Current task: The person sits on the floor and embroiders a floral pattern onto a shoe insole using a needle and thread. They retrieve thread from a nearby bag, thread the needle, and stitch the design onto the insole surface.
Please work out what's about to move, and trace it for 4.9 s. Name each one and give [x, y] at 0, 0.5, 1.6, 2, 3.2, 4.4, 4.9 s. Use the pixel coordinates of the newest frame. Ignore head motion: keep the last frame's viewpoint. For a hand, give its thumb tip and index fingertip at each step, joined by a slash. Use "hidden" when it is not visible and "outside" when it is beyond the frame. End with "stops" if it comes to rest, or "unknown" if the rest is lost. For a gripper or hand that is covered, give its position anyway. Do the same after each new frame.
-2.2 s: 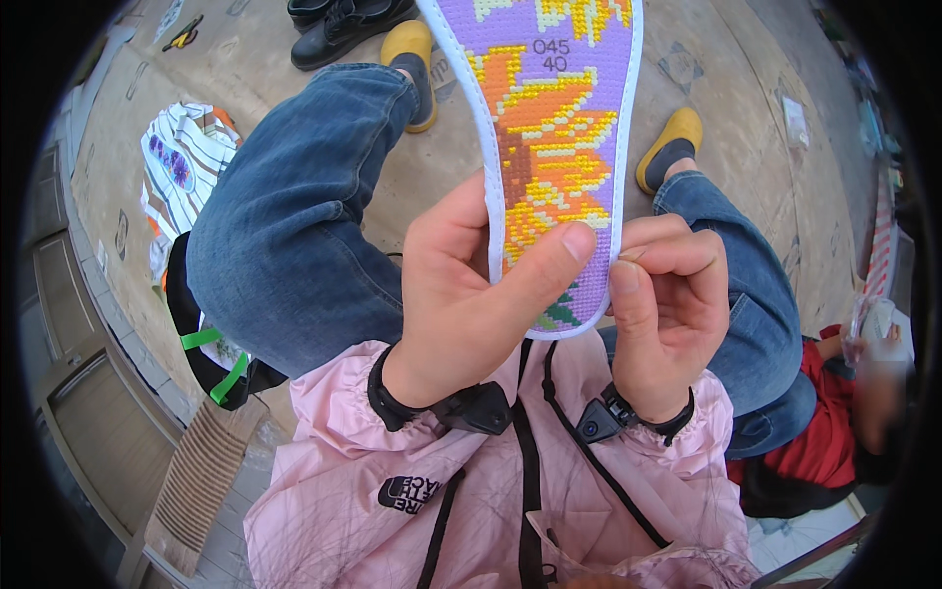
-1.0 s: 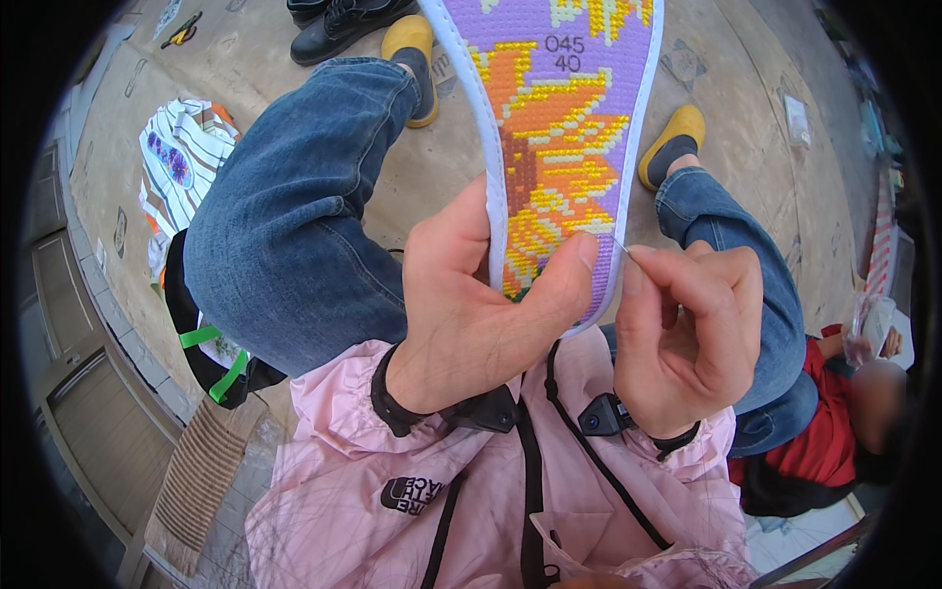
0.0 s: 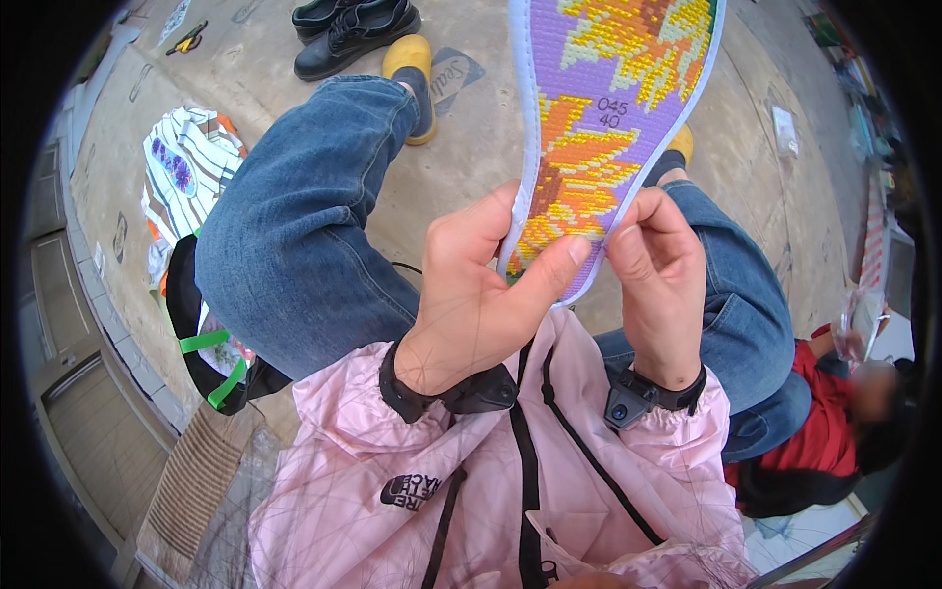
purple sunflower embroidered insole: [601, 125] [536, 105] [520, 114] [512, 109] [504, 114] [702, 192] [703, 166]
needle with purple thread: [615, 230] [649, 202] [602, 216] [673, 179] [590, 226] hidden [586, 220]
left hand: [583, 244]/[577, 202] [555, 230]/[563, 180] [528, 215]/[545, 193] [525, 217]/[543, 188] [528, 226]/[527, 171] [536, 245]/[544, 221] [537, 229]/[538, 201]
right hand: [617, 223]/[601, 213] [708, 166]/[697, 176] [618, 167]/[606, 182] [697, 146]/[686, 152] [599, 237]/[610, 222] [585, 245]/[584, 223] [587, 220]/[596, 183]

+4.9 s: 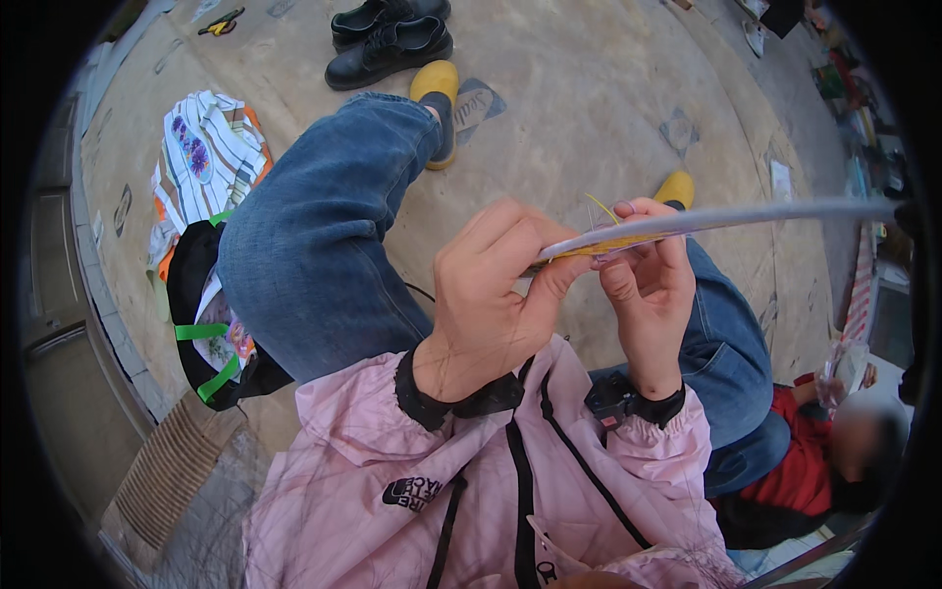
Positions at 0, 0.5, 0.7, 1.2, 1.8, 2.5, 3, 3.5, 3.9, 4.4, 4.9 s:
purple sunflower embroidered insole: [714, 221] [419, 130] [398, 140] [414, 163] [571, 159] [457, 134] [532, 150] [498, 148] [497, 143] [495, 144] [489, 143]
needle with purple thread: [606, 259] [566, 233] [575, 265] [584, 318] [638, 256] [748, 258] [565, 275] [617, 268] [681, 242] [687, 238] [682, 234]
left hand: [566, 263]/[572, 238] [538, 260]/[528, 260] [549, 276]/[515, 294] [549, 297]/[539, 310] [582, 274]/[580, 249] [402, 222]/[430, 258] [464, 243]/[494, 270] [442, 229]/[474, 265] [439, 231]/[471, 268] [432, 235]/[459, 276] [418, 245]/[449, 279]
right hand: [608, 259]/[617, 227] [625, 249]/[638, 253] [645, 262]/[654, 250] [584, 348]/[594, 304] [679, 235]/[668, 238] [773, 261]/[777, 269] [609, 262]/[623, 255] [645, 243]/[659, 243] [719, 225]/[723, 228] [731, 217]/[732, 217] [728, 214]/[729, 214]

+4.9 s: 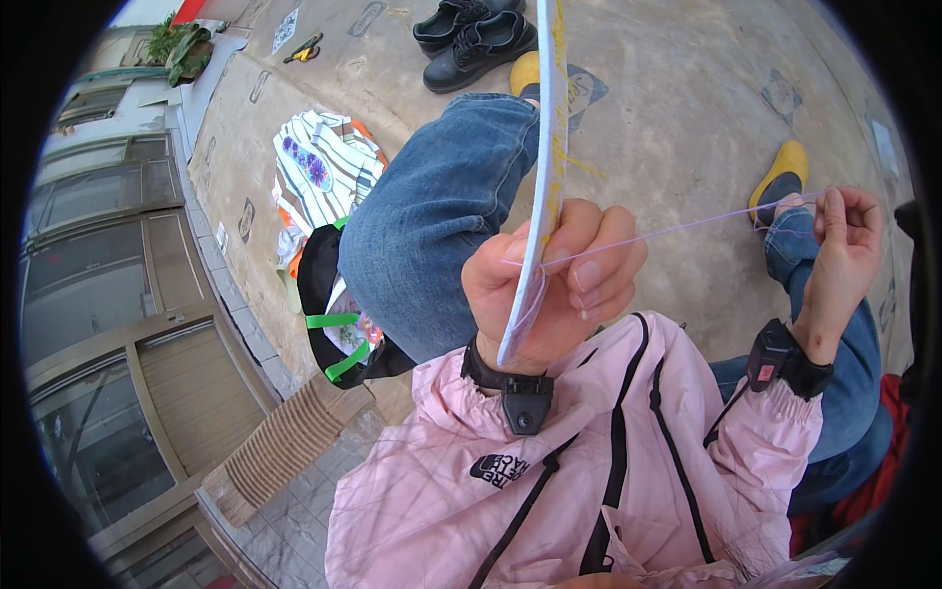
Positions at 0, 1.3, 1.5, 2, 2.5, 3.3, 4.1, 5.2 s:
purple sunflower embroidered insole: [553, 140] [631, 157] [631, 158] [642, 163] [637, 163] [640, 165] [644, 168] [649, 172]
needle with purple thread: [787, 214] [695, 270] [696, 267] [700, 262] [700, 265] [700, 264] [698, 268] [622, 296]
left hand: [499, 240]/[534, 270] [644, 292]/[649, 210] [647, 289]/[651, 206] [651, 291]/[652, 211] [647, 295]/[649, 203] [643, 300]/[652, 211] [648, 294]/[648, 217] [580, 267]/[614, 264]
right hand: [829, 187]/[830, 188] [701, 279]/[710, 261] [705, 274]/[715, 258] [704, 270]/[718, 257] [704, 276]/[721, 257] [710, 277]/[720, 259] [707, 279]/[717, 261] [656, 308]/[663, 298]

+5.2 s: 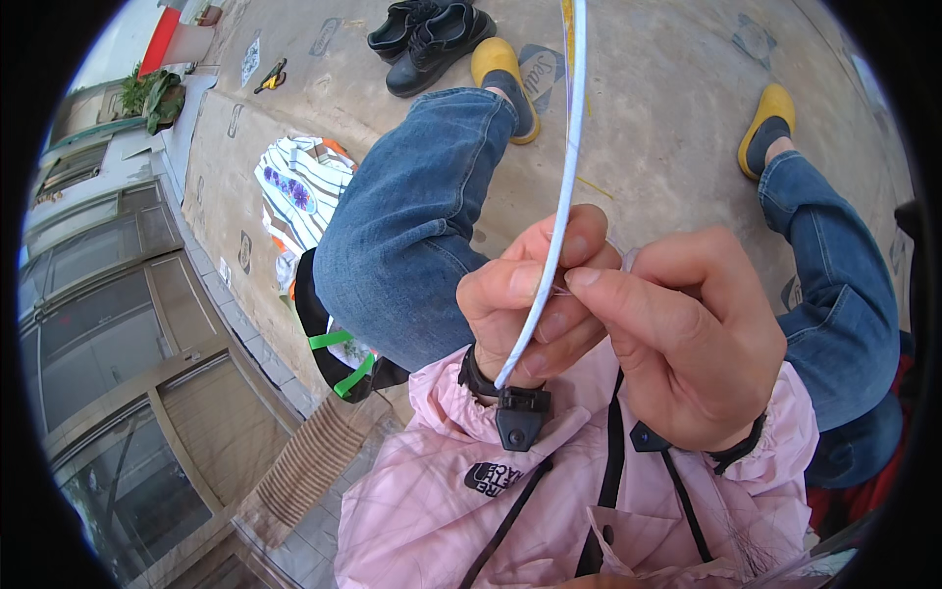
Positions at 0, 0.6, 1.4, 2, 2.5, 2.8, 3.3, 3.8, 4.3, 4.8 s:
purple sunflower embroidered insole: [573, 147] [582, 151] [533, 163] [551, 159] [663, 195] [701, 223] [671, 192] [656, 200] [656, 211] [650, 218]
needle with purple thread: [562, 290] [568, 291] [639, 285] [588, 291] [608, 307] [683, 267] [626, 238] [619, 243] [626, 253] [635, 262]
left hand: [509, 267]/[552, 256] [505, 278]/[559, 267] [488, 279]/[535, 256] [509, 224]/[541, 251] [585, 246]/[640, 285] [523, 195]/[616, 215] [585, 254]/[588, 227] [578, 250]/[583, 237] [579, 256]/[590, 240] [596, 262]/[604, 249]
right hand: [608, 296]/[605, 288] [618, 298]/[603, 285] [646, 284]/[657, 274] [630, 290]/[633, 279] [649, 257]/[654, 258] [697, 220]/[703, 224] [658, 248]/[659, 237] [651, 265]/[642, 245] [644, 249]/[651, 246] [645, 251]/[657, 256]

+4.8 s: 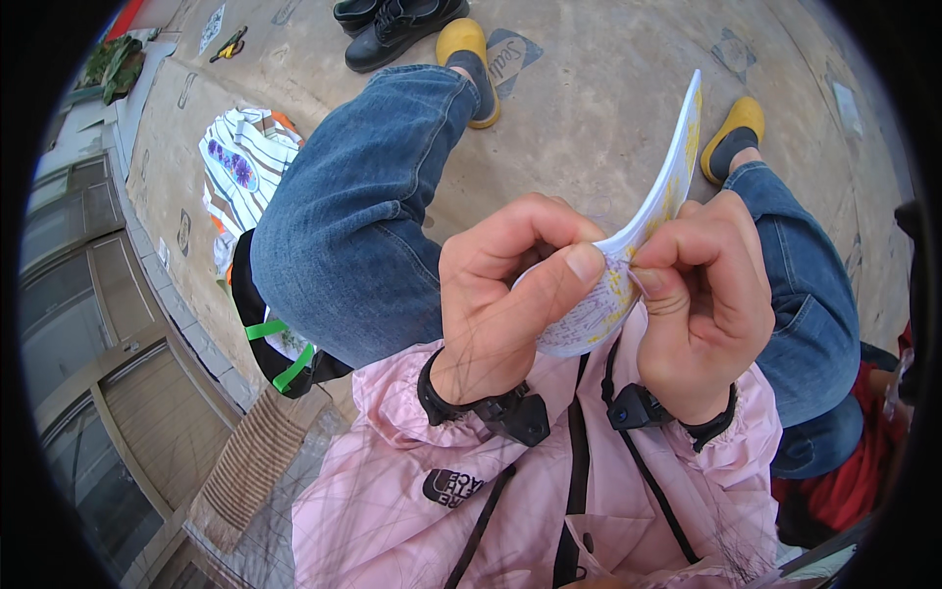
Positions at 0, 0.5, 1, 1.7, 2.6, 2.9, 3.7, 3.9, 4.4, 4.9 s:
needle with purple thread: [626, 262] [618, 253] [619, 256] [618, 247] [629, 233] [630, 232] [624, 244] [623, 244] [627, 252] [626, 254]
left hand: [587, 260]/[596, 246] [573, 251]/[581, 241] [581, 260]/[585, 248] [593, 259]/[592, 242] [577, 245]/[577, 230] [579, 246]/[579, 230] [573, 259]/[578, 239] [579, 260]/[580, 242] [586, 267]/[588, 245] [586, 267]/[588, 249]
right hand: [636, 251]/[653, 258] [634, 247]/[648, 248] [636, 249]/[651, 250] [639, 240]/[657, 236] [656, 230]/[661, 224] [659, 231]/[657, 223] [658, 248]/[645, 236] [662, 252]/[644, 239] [667, 265]/[647, 242] [669, 263]/[646, 245]

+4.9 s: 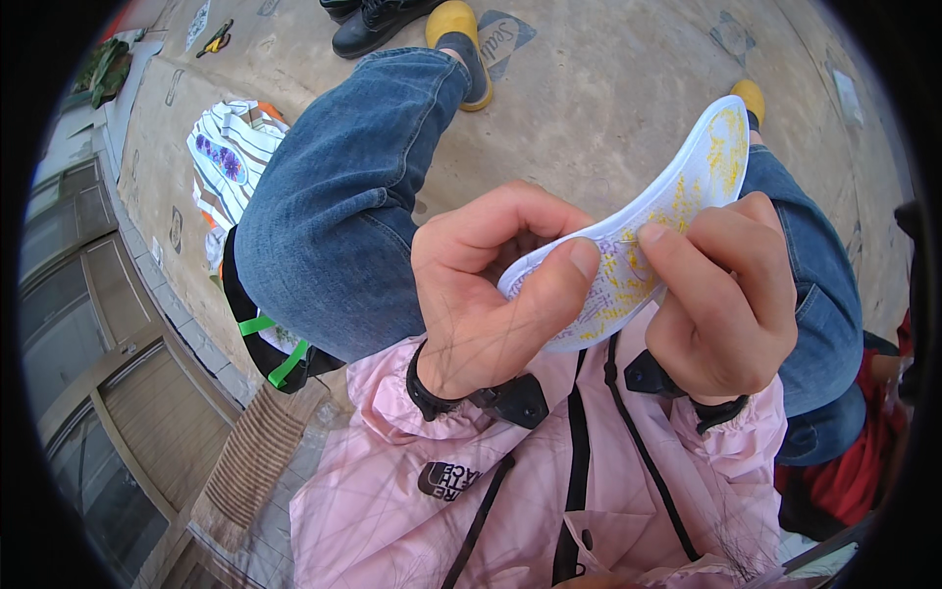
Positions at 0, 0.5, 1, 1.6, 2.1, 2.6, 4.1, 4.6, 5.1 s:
purple sunflower embroidered insole: [659, 221] [641, 233] [642, 231] [650, 200] [647, 173] [663, 177] [490, 75] [395, 77] [337, 92]
needle with purple thread: [631, 240] [630, 245] [629, 244] [643, 219] [613, 222] hidden hidden hidden [720, 212]
left hand: [589, 255]/[590, 235] [590, 261]/[598, 237] [595, 255]/[604, 235] [613, 258]/[597, 216] [611, 231]/[612, 205] [621, 232]/[636, 205] [485, 143]/[461, 128] [394, 137]/[374, 131] [348, 144]/[332, 141]
right hand: [676, 250]/[654, 231] [660, 260]/[656, 234] [649, 275]/[653, 236] [681, 225]/[673, 210] [633, 215]/[646, 211] [617, 249]/[633, 232] unknown

